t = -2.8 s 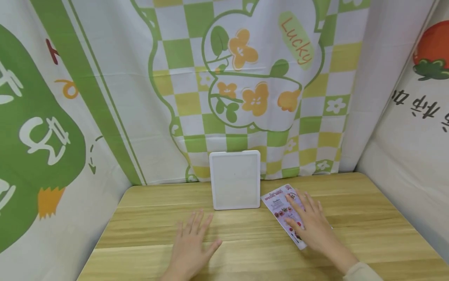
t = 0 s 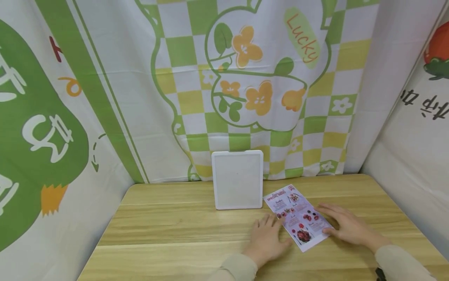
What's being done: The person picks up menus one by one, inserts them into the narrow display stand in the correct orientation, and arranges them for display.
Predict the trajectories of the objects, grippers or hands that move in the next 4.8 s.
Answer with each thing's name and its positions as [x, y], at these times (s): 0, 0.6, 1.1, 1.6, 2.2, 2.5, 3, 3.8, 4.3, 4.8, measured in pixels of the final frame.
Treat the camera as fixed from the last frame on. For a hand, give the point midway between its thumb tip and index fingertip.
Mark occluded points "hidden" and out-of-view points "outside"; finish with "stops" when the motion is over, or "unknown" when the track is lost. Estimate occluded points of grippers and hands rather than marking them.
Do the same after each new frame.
printed paper menu: [297, 216] [298, 216] [298, 215] [297, 215] [299, 217] [299, 215] [302, 213] [302, 212] [298, 209] [291, 206]
left hand: [280, 225] [286, 226] [286, 227] [286, 227] [285, 228] [281, 225] [276, 220] [274, 209] [270, 205] [262, 202]
right hand: [310, 217] [306, 220] [306, 220] [305, 217] [307, 208] [309, 207] [312, 207] [315, 207] [314, 208] [305, 206]

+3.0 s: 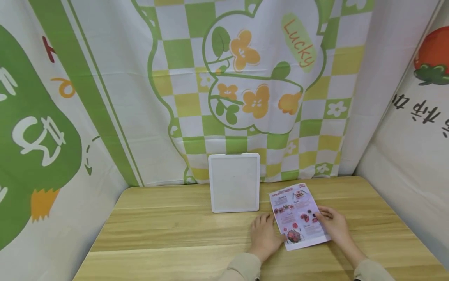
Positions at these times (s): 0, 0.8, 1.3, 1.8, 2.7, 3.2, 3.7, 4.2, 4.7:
printed paper menu: [299, 215] [299, 215] [296, 212] [288, 209] [267, 203] [256, 198] [248, 192] [242, 172] [239, 159]
left hand: [273, 223] [271, 212] [267, 207] [259, 205] [239, 204] [227, 202] [219, 196] [213, 179] [210, 166]
right hand: [308, 209] [311, 209] [310, 210] [302, 208] [283, 206] [273, 201] [265, 193] [261, 176] [257, 163]

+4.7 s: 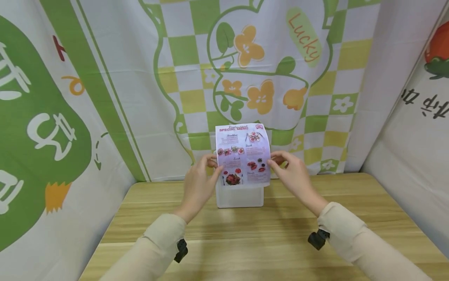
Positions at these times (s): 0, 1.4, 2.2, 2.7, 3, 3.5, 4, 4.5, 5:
printed paper menu: [243, 155] [233, 116] [231, 113] [232, 118] [234, 124] [236, 138] [237, 143] [239, 155] [239, 163]
left hand: [215, 162] [208, 130] [207, 125] [208, 131] [209, 134] [210, 137] [211, 137] stops
right hand: [262, 159] [250, 127] [249, 121] [249, 126] [250, 132] [250, 143] [251, 141] [250, 140] [251, 138]

